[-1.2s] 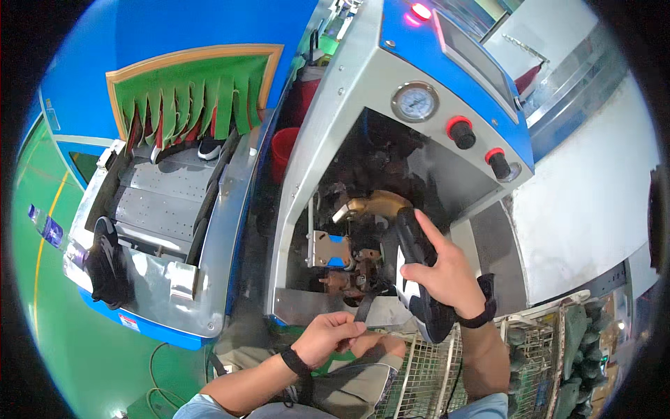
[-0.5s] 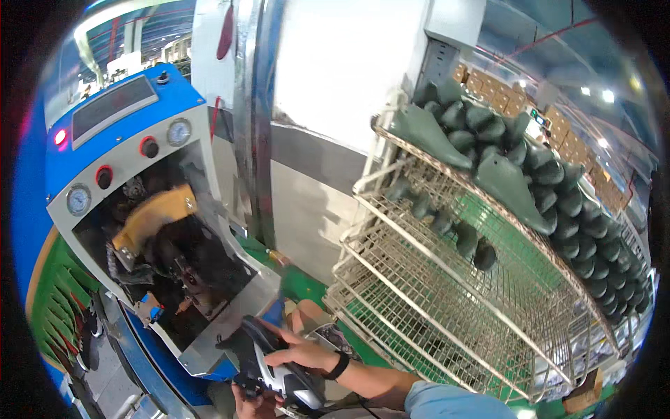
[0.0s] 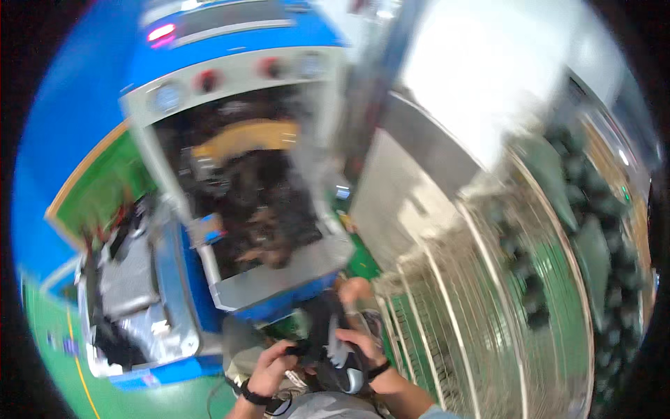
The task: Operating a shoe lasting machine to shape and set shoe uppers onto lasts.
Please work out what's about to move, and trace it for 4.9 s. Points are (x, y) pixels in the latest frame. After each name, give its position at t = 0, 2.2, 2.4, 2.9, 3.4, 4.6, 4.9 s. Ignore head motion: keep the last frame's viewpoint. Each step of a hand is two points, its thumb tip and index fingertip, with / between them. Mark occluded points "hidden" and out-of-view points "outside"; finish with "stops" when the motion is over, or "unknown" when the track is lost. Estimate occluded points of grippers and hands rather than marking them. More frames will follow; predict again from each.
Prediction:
black and grey sneaker: (115, 344) hidden hidden hidden (115, 326) hidden hidden
black and grey sneaker: (331, 346) (313, 366) (323, 356) (324, 345) (96, 337) hidden hidden
green plastic shoe last: hidden (266, 225) (354, 240) (546, 350) hidden hidden hidden
left hand: (290, 359)/(301, 349) (298, 357)/(295, 346) (298, 361)/(292, 351) (262, 374)/(258, 359) (128, 346)/(123, 350) outside outside
right hand: (337, 332)/(331, 315) (258, 243)/(259, 214) (362, 296)/(378, 246) (546, 351)/(555, 344) (420, 292)/(420, 280) (298, 358)/(301, 355) (294, 375)/(295, 368)

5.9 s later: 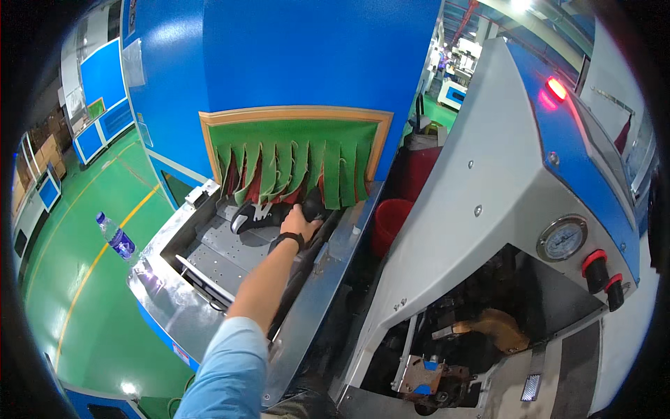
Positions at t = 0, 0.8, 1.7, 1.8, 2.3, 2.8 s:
black and grey sneaker: (313, 206) outside (486, 387) (485, 381) (495, 397) outside
left hand: (316, 224)/(297, 213) outside outside outside outside outside
right hand: outside outside (478, 375)/(506, 325) (485, 361)/(517, 316) (477, 388)/(529, 348) outside

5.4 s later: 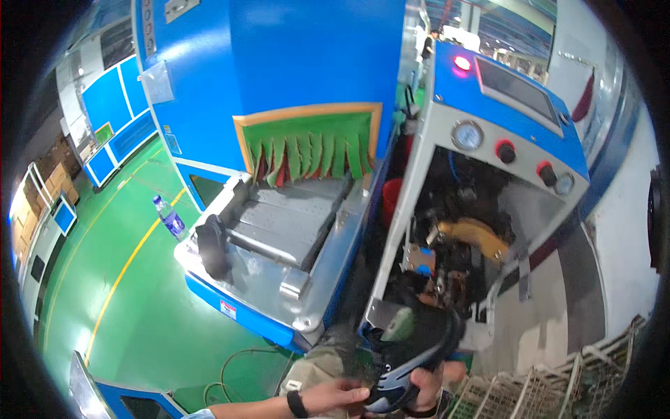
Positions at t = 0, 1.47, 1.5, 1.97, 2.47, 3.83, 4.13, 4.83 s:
black and grey sneaker: (213, 246) (213, 246) (213, 246) (213, 246) hidden (218, 266) (135, 377) hidden
black and grey sneaker: (410, 351) (484, 279) (483, 278) (438, 379) (388, 397) (199, 261) (120, 379) hidden
green plastic shoe last: (399, 325) hidden hidden (474, 288) (507, 327) hidden hidden hidden
left hand: (362, 391)/(369, 382) (430, 324)/(435, 334) (431, 329)/(435, 339) (425, 341)/(442, 363) (390, 394)/(381, 384) (208, 278)/(197, 282) (134, 396)/(131, 403) (165, 300)/(161, 294)
right hand: (409, 369)/(417, 339) (486, 262)/(499, 227) (486, 262)/(500, 225) (448, 403)/(470, 371) (484, 367)/(513, 330) (482, 387)/(480, 370) (421, 359)/(423, 354) (438, 383)/(440, 378)

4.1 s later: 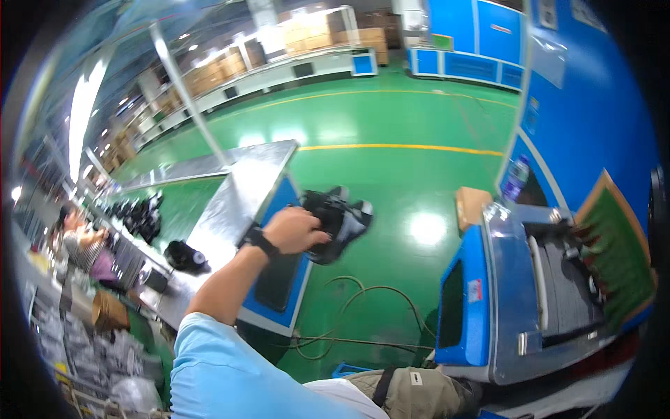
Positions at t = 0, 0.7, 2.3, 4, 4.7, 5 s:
black and grey sneaker: (585, 272) (585, 272) hidden outside outside hidden
left hand: (327, 238)/(312, 234) (448, 228)/(448, 220) outside outside outside outside

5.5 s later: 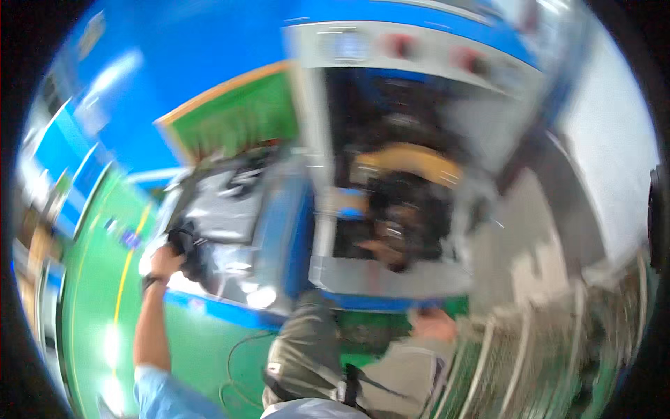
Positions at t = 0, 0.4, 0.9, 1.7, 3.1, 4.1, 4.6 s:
black and grey sneaker: (192, 251) (170, 256) (170, 256) (170, 256) (170, 256) hidden hidden
black and grey sneaker: hidden (249, 177) (334, 309) (435, 222) (383, 354) (432, 389) hidden
green plastic shoe last: hidden (249, 169) (306, 285) hidden (399, 241) hidden hidden
left hand: (181, 256)/(175, 255) (246, 195)/(232, 179) (316, 325)/(309, 290) (370, 317)/(370, 334) (373, 341)/(379, 348) (397, 410)/(406, 392) (303, 357)/(308, 339)
right hand: outside (464, 347)/(455, 348) (338, 337)/(342, 309) (427, 215)/(440, 164) (413, 294)/(417, 265) unknown

